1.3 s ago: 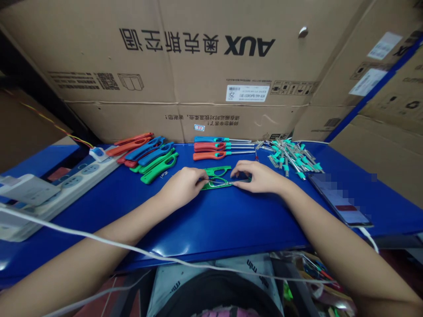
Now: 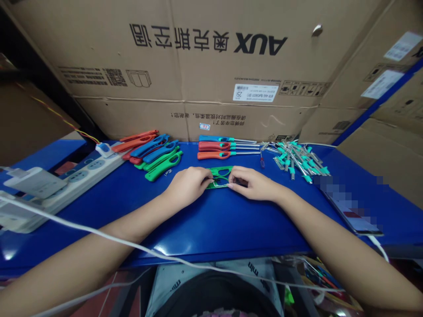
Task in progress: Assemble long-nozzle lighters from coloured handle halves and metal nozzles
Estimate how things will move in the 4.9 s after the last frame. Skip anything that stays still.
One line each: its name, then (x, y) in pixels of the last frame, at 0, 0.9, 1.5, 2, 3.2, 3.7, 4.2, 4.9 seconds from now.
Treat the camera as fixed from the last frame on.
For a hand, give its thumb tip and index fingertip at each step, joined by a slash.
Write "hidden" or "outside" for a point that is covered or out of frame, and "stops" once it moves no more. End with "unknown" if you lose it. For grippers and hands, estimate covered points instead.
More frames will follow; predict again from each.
left hand: (210, 180)/(211, 183) (210, 180)/(210, 183) (211, 179)/(210, 180) (210, 180)/(210, 183) (208, 182)/(209, 187) (207, 190)/(210, 184) (218, 189)/(219, 185) (219, 182)/(218, 185)
right hand: (229, 186)/(232, 187) (230, 181)/(229, 184) (230, 183)/(230, 186) (230, 187)/(229, 187) (230, 190)/(231, 189) (231, 190)/(231, 189) (233, 189)/(233, 186) (240, 185)/(238, 185)

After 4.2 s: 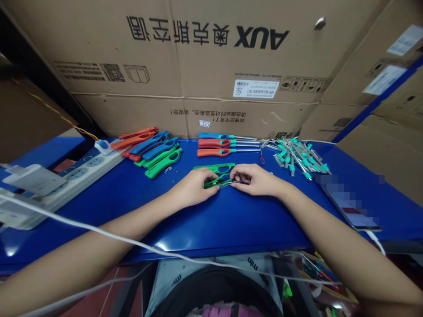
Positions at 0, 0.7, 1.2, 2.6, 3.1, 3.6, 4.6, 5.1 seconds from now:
green lighter handle half: (213, 183) (219, 183) (220, 182) (220, 180) (220, 182) stops
long metal nozzle with teal collar: (238, 181) (242, 179) (244, 180) (244, 178) (250, 179) (256, 180) (259, 182) (259, 182)
left hand: (218, 186)/(219, 182) (219, 179)/(218, 182) (219, 179)/(220, 181) (220, 177)/(219, 179) (220, 179)/(220, 183) (221, 182)/(223, 179) (218, 189)/(222, 182) (218, 189)/(222, 184)
right hand: (233, 185)/(233, 182) (240, 182)/(238, 182) (239, 182)/(239, 180) (237, 182)/(238, 180) (237, 185)/(246, 184) (268, 153)/(270, 153) (286, 152)/(286, 154) (253, 167)/(256, 167)

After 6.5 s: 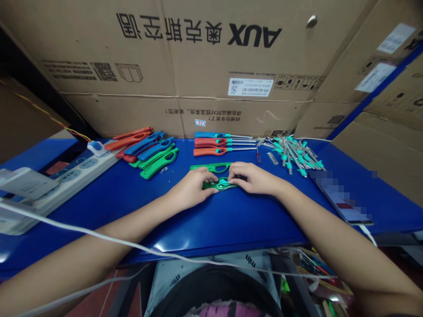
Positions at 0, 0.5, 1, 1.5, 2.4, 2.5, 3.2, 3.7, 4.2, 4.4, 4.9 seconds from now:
long metal nozzle with teal collar: hidden hidden hidden hidden (251, 181) (255, 181) (256, 178) (253, 177) (270, 177) stops
small clear gas cartridge: hidden hidden hidden hidden hidden hidden hidden (244, 152) (220, 171) (218, 170) (210, 165)
left hand: (216, 190)/(219, 182) (217, 190)/(218, 182) (216, 190)/(219, 182) (216, 191)/(219, 182) (215, 188)/(226, 183) (211, 188)/(225, 182) (213, 188)/(217, 183) (213, 187)/(214, 187) (224, 179)/(228, 176) (222, 174)/(225, 174) (218, 166)/(213, 169)
right hand: (230, 181)/(231, 185) (230, 183)/(232, 188) (232, 182)/(235, 188) (230, 182)/(231, 188) (240, 162)/(237, 160) (251, 155)/(248, 148) (268, 157)/(272, 159) (245, 158)/(249, 158) (221, 183)/(225, 178) (220, 182)/(222, 178) (224, 188)/(224, 187)

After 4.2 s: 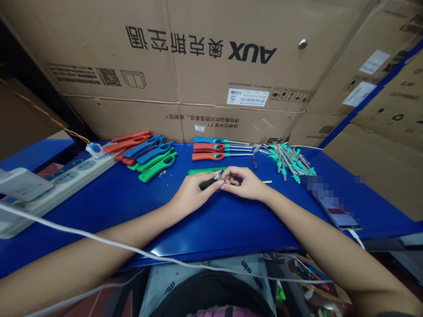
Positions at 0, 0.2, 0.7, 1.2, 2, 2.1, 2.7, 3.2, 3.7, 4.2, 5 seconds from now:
small clear gas cartridge: (219, 176) (216, 174) (209, 169) (212, 171) (214, 180) (214, 180) (212, 180) (212, 180) (212, 180) stops
left hand: (222, 184)/(226, 180) (221, 179)/(223, 179) (216, 171)/(211, 174) (218, 175)/(213, 174) (218, 182)/(216, 178) (217, 183)/(216, 178) (217, 182)/(216, 179) (218, 182)/(218, 178) (218, 182)/(218, 179) stops
right hand: (219, 187)/(223, 183) (218, 187)/(220, 182) (222, 193)/(222, 192) (222, 179)/(225, 181) (223, 178)/(223, 180) (223, 180)/(223, 182) stops

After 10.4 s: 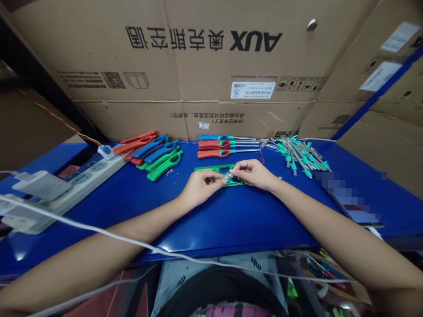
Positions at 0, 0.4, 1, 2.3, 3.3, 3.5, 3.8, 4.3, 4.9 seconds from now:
left hand: (228, 181)/(226, 181) (225, 177)/(224, 176) (218, 181)/(218, 179) stops
right hand: (229, 171)/(233, 176) (228, 165)/(234, 175) (235, 160)/(233, 162) (231, 174)/(227, 175) (230, 176)/(227, 179) stops

